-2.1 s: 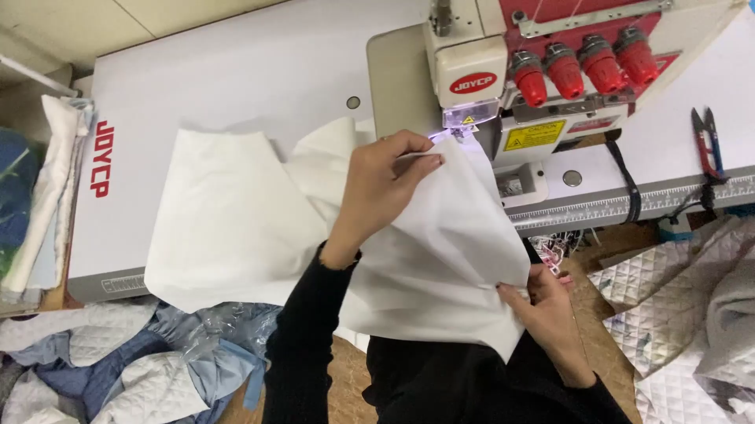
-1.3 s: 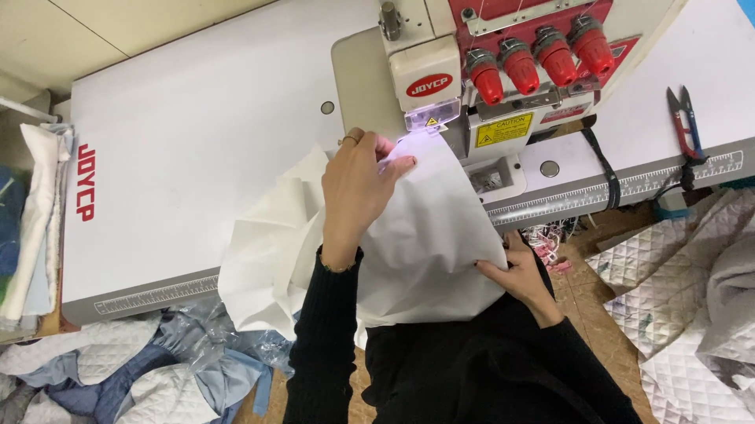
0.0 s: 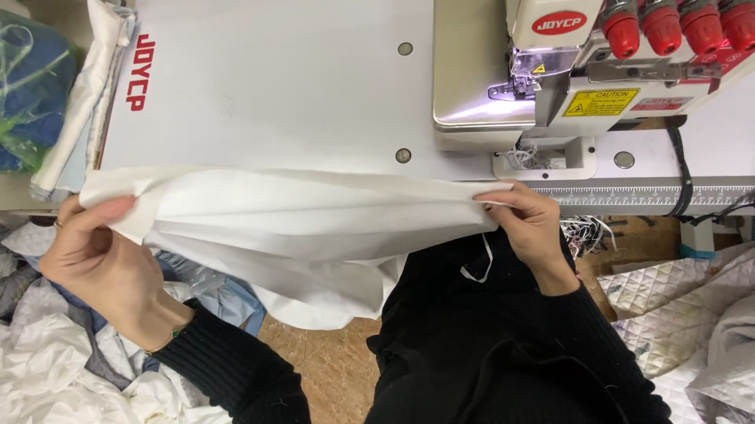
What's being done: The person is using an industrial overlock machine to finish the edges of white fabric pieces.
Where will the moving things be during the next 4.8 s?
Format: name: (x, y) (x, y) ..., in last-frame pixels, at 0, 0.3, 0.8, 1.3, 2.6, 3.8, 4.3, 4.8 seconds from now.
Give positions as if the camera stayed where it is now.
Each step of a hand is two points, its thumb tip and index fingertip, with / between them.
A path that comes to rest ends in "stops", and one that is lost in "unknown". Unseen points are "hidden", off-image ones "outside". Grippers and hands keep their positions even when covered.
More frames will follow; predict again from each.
white fabric piece: (313, 233) (321, 238) (316, 219) (321, 218) (366, 220) (467, 207) (463, 191) (447, 165)
left hand: (127, 229)/(129, 199) (139, 207)/(131, 209) (128, 185)/(118, 178) (145, 176)/(128, 172) (238, 120)/(241, 115) (487, 63)/(485, 68) (447, 184)/(419, 145) (401, 104)/(400, 96)
right hand: (489, 203)/(482, 196) (498, 187)/(504, 178) (521, 147)/(532, 139) (526, 141)/(547, 138) (529, 275)/(538, 278) (485, 329)/(499, 343) (499, 327)/(493, 333) (505, 300)/(503, 291)

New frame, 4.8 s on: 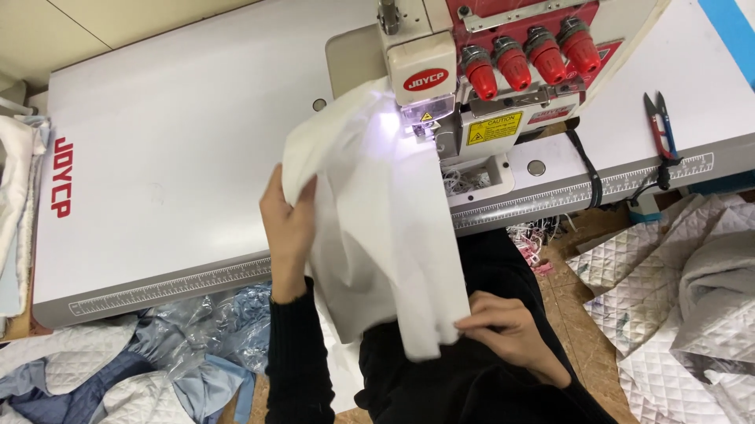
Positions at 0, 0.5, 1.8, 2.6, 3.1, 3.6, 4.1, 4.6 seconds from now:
white fabric piece: (372, 218) (352, 167) (327, 151) (391, 229) (347, 246) (320, 252) (311, 260) (298, 263)
left hand: (311, 173)/(311, 164) (279, 100)/(276, 106) (276, 111)/(273, 88) (341, 264)/(300, 241) (468, 308)/(437, 295) (438, 276)/(418, 264) (408, 285)/(410, 280) (391, 289)/(378, 292)
right hand: (461, 331)/(456, 324) (447, 269)/(443, 261) (374, 210)/(382, 148) (483, 242)/(481, 226) (449, 260)/(439, 241) (419, 278)/(387, 270) (416, 249)/(431, 200) (393, 276)/(399, 222)

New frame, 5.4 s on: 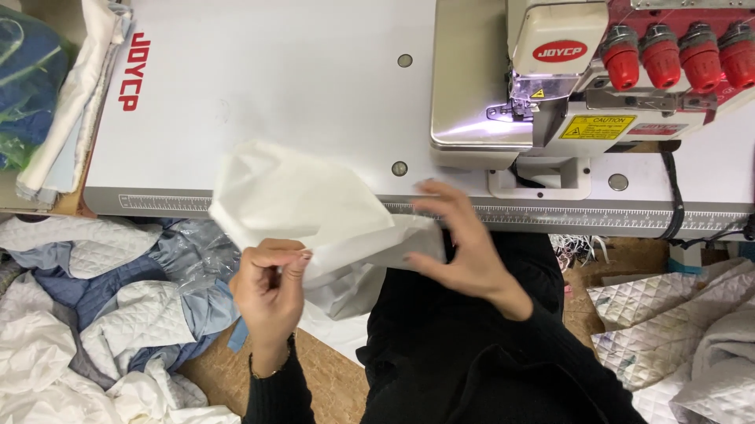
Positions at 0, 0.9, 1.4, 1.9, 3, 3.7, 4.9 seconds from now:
white fabric piece: (319, 224) (319, 267) (358, 270) (347, 267) (310, 247) (335, 285) (403, 208)
left hand: (302, 249)/(296, 261) (206, 272)/(219, 268) (387, 281)/(378, 257) (314, 268)/(323, 258) (277, 205)/(255, 208) (135, 244)/(132, 243) (277, 118)/(241, 86)
right hand: (405, 256)/(412, 201) (358, 264)/(358, 249) (361, 285)/(356, 246) (373, 277)/(365, 232) (325, 273)/(336, 202) (502, 250)/(511, 233) (517, 269)/(502, 279)

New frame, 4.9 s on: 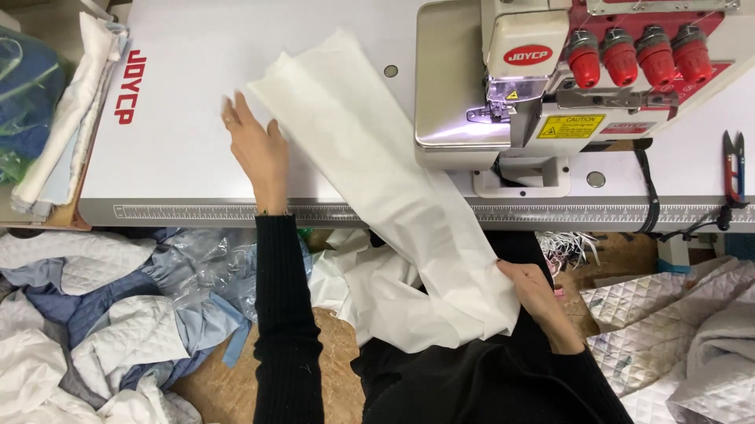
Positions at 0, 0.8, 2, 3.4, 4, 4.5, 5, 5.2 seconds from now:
white fabric piece: (395, 212) (392, 195) (438, 213) (432, 175) (417, 185) (413, 184) (419, 190) (420, 187)
left hand: (271, 125)/(236, 94) (351, 68)/(334, 57) (474, 128)/(456, 127) (412, 207)/(373, 189) (383, 243)/(373, 232) (360, 207)/(334, 195) (354, 215)/(328, 188) (344, 214)/(325, 197)
right hand: (508, 268)/(494, 278) (500, 248)/(494, 237) (479, 288)/(459, 275) (474, 201)/(487, 181) (444, 265)/(448, 258) (455, 283)/(472, 278) (462, 307)/(453, 308) (468, 319)/(457, 320)

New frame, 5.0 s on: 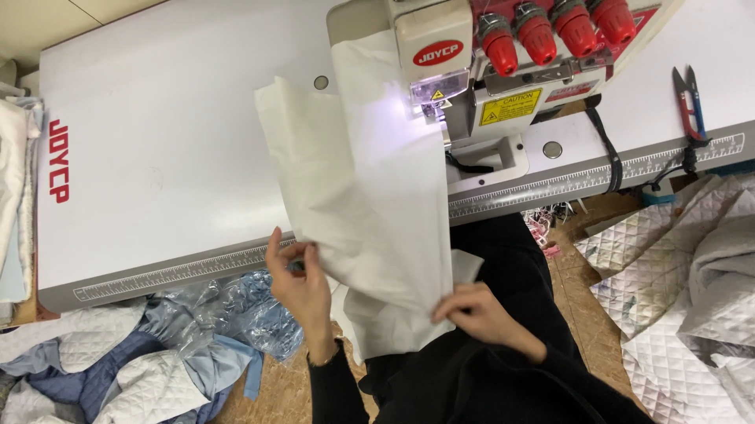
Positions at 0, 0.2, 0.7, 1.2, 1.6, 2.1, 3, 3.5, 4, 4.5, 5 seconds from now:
white fabric piece: (372, 206) (371, 204) (363, 192) (360, 184) (358, 170) (347, 140) (373, 189) (366, 180) (357, 170) (345, 167) (338, 174)
left hand: (311, 249)/(276, 230) (297, 254)/(273, 241) (290, 215)/(257, 199) (269, 165)/(241, 143) (255, 100)/(230, 74) (356, 206)/(303, 186) (339, 245)/(341, 237) (294, 240)/(296, 235) (258, 183)/(260, 171) (215, 116)/(252, 121) (225, 60)/(235, 39)
right hand: (444, 313)/(433, 317) (452, 323)/(440, 329) (459, 306)/(440, 310) (454, 287)/(435, 290) (443, 238)/(427, 240) (402, 254)/(432, 236) (444, 360)/(476, 372) (454, 350)/(449, 345) (443, 299)/(469, 226) (431, 278)/(423, 269) (431, 325)/(421, 321)

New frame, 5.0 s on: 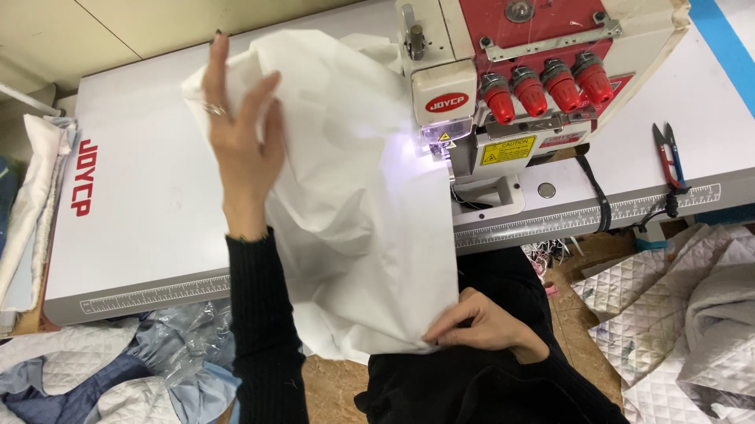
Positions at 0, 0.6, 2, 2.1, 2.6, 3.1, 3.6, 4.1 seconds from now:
white fabric piece: (354, 194) (349, 184) (347, 181) (347, 182) (334, 177) (340, 171) (358, 178) (363, 182)
left hand: (266, 93)/(277, 77) (368, 236)/(361, 237) (260, 59)/(255, 36) (256, 46)/(252, 20) (297, 28)/outside (352, 231)/(352, 223) (301, 183)/(306, 157) (385, 155)/(362, 131)
right hand: (432, 343)/(422, 338) (444, 286)/(437, 278) (436, 298)/(430, 289) (439, 311)/(433, 306) (434, 290)/(426, 276) (430, 263)/(420, 249) (439, 326)/(429, 320) (436, 282)/(431, 274)

